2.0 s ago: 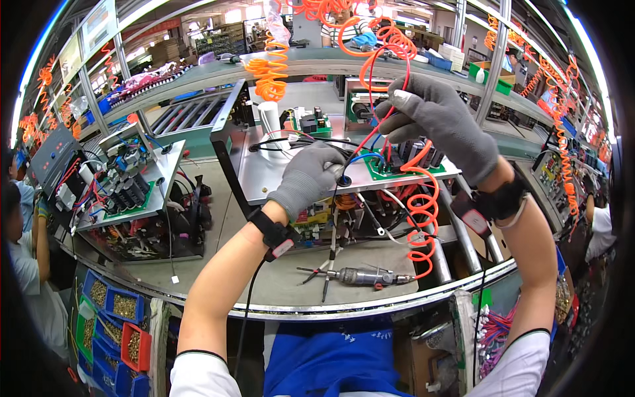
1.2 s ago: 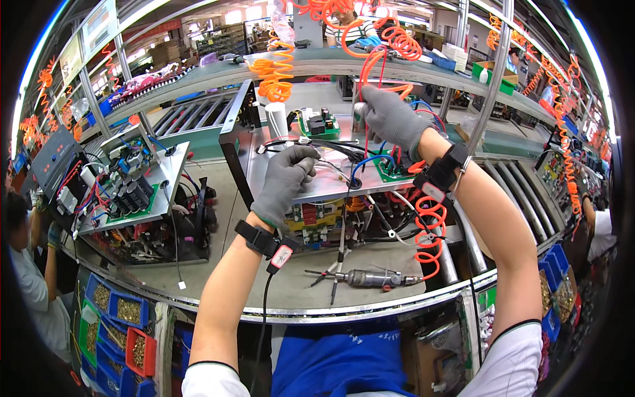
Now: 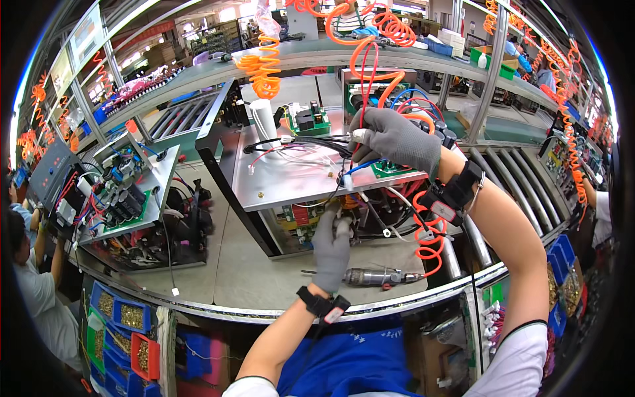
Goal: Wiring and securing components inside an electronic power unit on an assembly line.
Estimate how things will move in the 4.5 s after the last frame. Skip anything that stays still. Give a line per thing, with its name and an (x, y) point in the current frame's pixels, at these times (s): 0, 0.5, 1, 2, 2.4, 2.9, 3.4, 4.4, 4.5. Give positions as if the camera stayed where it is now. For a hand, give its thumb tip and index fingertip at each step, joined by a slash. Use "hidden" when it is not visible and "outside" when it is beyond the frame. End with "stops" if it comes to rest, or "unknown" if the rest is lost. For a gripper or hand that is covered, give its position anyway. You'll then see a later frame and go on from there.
orange coiled air hose: (429, 220) (429, 220) (429, 220) (429, 220) (429, 220) (429, 220) (457, 195) (463, 185) (465, 184)
thin red wire: (361, 117) (354, 123) (364, 148) (344, 148) (343, 146) (344, 148) (340, 140) stops
blue wire with purple terminal: (357, 168) (357, 168) (357, 168) (352, 173) (344, 199) (346, 191) (349, 171) stops
left hand: (346, 222)/(346, 208) (344, 196)/(356, 209) (310, 247)/(319, 248) (357, 199)/(357, 202) (326, 228)/(319, 229) (328, 238)/(316, 236) (232, 158)/(185, 135) (188, 127)/(190, 110) (185, 129)/(187, 111)
right hand: (357, 133)/(355, 138) (351, 145)/(353, 147) (363, 127)/(360, 135) (403, 320)/(395, 320) (400, 323)/(394, 323) (408, 321)/(404, 320) (417, 144)/(410, 154) (454, 164)/(453, 165) (454, 169)/(454, 169)

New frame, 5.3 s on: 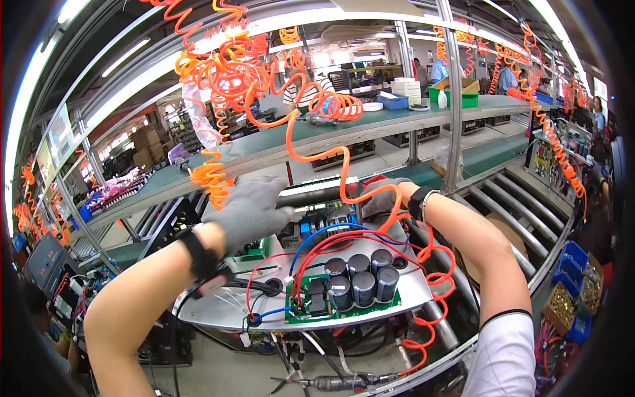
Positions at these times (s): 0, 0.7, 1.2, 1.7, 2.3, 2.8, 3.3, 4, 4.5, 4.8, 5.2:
blue wire with purple terminal: hidden (384, 140) (386, 198) (391, 152) (377, 193) (353, 178) (345, 179) (307, 153) (311, 166) (311, 184) (311, 213)
left hand: (287, 212)/(281, 188) (312, 173)/(319, 173) (333, 172)/(339, 171) (335, 173)/(337, 167) (328, 174)/(333, 170) (341, 175)/(330, 175) (332, 174)/(327, 172) (293, 174)/(292, 167) (309, 176)/(308, 176) (291, 178)/(283, 179) (311, 195)/(309, 215)
right hand: (364, 217)/(366, 214) (380, 137)/(378, 144) (374, 181)/(360, 160) (399, 127)/(389, 128) (381, 192)/(379, 188) (357, 186)/(352, 175) (357, 180)/(350, 174) (319, 153)/(314, 151) (329, 155)/(317, 151) (329, 163)/(320, 161) (325, 173)/(325, 167)

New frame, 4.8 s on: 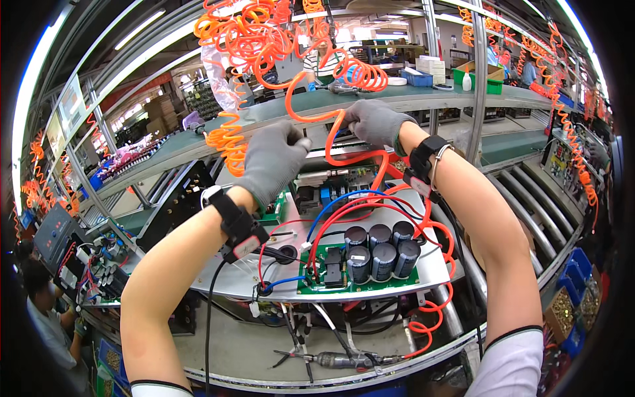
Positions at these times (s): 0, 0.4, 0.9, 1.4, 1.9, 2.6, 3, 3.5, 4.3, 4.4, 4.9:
pneumatic screwdriver: (345, 360) (345, 360) (345, 360) (345, 360) (350, 366) (361, 386) (329, 383) outside outside outside outside
orange coiled air hose: (429, 224) (429, 224) (429, 224) (429, 224) (442, 200) hidden hidden (441, 244) (445, 289) stops
blue wire with purple terminal: (331, 151) (330, 181) (328, 178) (307, 185) stops
left hand: (311, 142)/(303, 143) (333, 161)/(329, 182) (344, 209)/(337, 200) (399, 388)/(406, 374) (400, 378)/(395, 369) (175, 380)/(161, 369) (114, 387)/(113, 392) (113, 372)/(111, 368) (96, 329)/(95, 324) (94, 330)/(93, 324) (92, 345)/(91, 339)
right hand: (351, 130)/(341, 128) (347, 139)/(347, 134) (470, 235)/(470, 229) (396, 385)/(387, 381) (374, 385)/(360, 383) outside (293, 394)/(293, 391) outside/(316, 394) outside/(306, 396) stops

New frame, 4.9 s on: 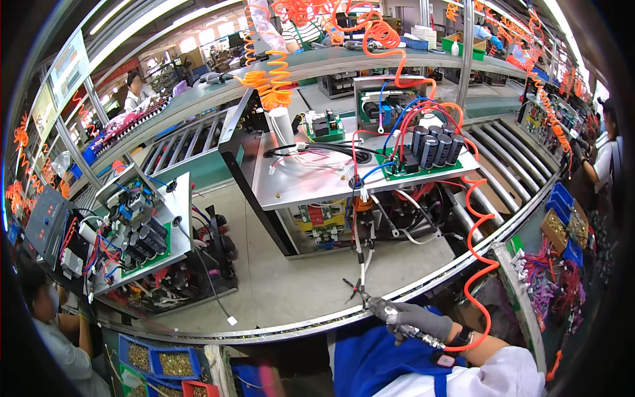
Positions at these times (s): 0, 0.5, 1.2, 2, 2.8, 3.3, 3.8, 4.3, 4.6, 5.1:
pneumatic screwdriver: (399, 321) (465, 302) (496, 267) (500, 264) (523, 224) (513, 224) (511, 225) (510, 225) (513, 222) (536, 195)
orange coiled air hose: (476, 187) (486, 180) (496, 165) (494, 156) (495, 127) (490, 124) (487, 126) (486, 129) (487, 130) (469, 126)
blue wire with purple terminal: (381, 97) (381, 97) (381, 97) (381, 97) (381, 97) (381, 97) (381, 97) (381, 97) (381, 97) (368, 95)
handful of brass screws: hidden (291, 297) (340, 262) stops
left hand: (108, 346)/(105, 338) (291, 295)/(294, 290) (326, 256)/(321, 250) (422, 202)/(426, 219) (451, 154)/(453, 167) (437, 133)/(442, 154) (429, 136)/(439, 147) (433, 145)/(442, 154) (432, 139)/(433, 152) (362, 124)/(374, 122)
right hand: (391, 319)/(383, 315) (479, 320)/(446, 292) (526, 263)/(477, 271) (525, 273)/(479, 254) (549, 230)/(502, 217) (536, 242)/(497, 209) (534, 242)/(494, 208) (535, 244)/(494, 210) (537, 243)/(499, 210) (518, 167)/(491, 141)

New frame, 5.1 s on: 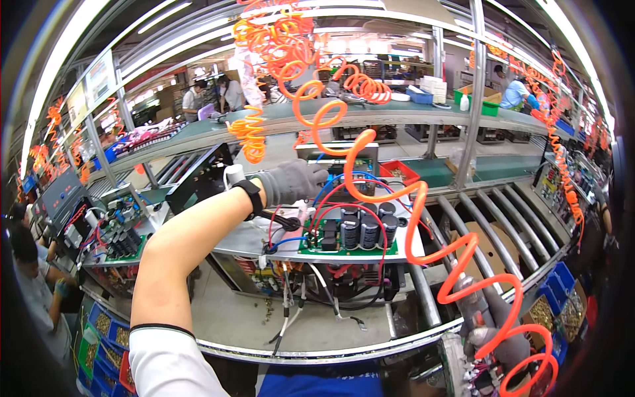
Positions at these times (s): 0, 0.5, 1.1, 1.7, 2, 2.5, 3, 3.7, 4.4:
pneumatic screwdriver: (473, 306) (438, 238) (425, 231) (415, 229) (407, 225) (406, 232) (406, 228) (396, 232) (396, 236)
orange coiled air hose: (417, 203) (443, 185) (437, 177) (431, 181) (428, 179) (425, 177) (426, 180) (415, 181) (411, 179)
blue wire with purple terminal: (319, 161) (351, 172) (368, 172) (364, 175) (362, 169) (356, 171) (355, 170) (347, 171) (332, 168)
left hand: (306, 189)/(320, 188) (345, 168)/(344, 167) (356, 174)/(349, 174) (355, 179)/(351, 178) (338, 170)/(346, 166) (344, 175)/(357, 170) (346, 171)/(348, 166) (346, 161)/(346, 162) (339, 156)/(341, 154)
right hand: (435, 273)/(430, 228) (443, 240)/(428, 230) (434, 227)/(416, 226) (431, 219)/(409, 227) (419, 208)/(393, 220) (420, 213)/(394, 225) (422, 208)/(390, 220) (404, 209)/(382, 221) (406, 217)/(385, 232)

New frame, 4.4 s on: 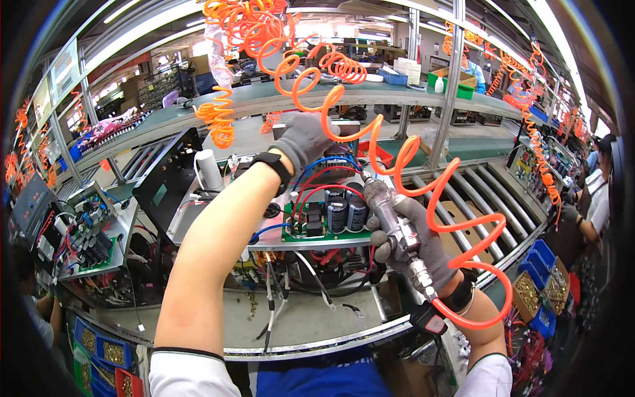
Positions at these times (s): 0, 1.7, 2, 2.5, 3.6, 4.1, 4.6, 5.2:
pneumatic screwdriver: (391, 218) (372, 326) (360, 331) (358, 312) stops
orange coiled air hose: (405, 159) (296, 274) (331, 277) (432, 222) (391, 196) stops
bunch of long red and blue wires: (323, 169) (298, 266) (292, 270) (267, 287) (235, 159) (214, 176) (211, 206) (211, 206)
left hand: (320, 137)/(322, 134) (320, 310)/(317, 303) (334, 306)/(326, 303) (295, 359)/(281, 352) (230, 81)/(207, 78) (200, 103)/(190, 93) (130, 86)/(127, 67) (248, 247)/(277, 261)
right hand: (400, 198)/(377, 214) (381, 321)/(370, 310) (373, 340)/(360, 349) (457, 226)/(449, 234) (431, 342)/(435, 332) (431, 337)/(435, 325) (413, 357)/(421, 344) (364, 370)/(370, 360)

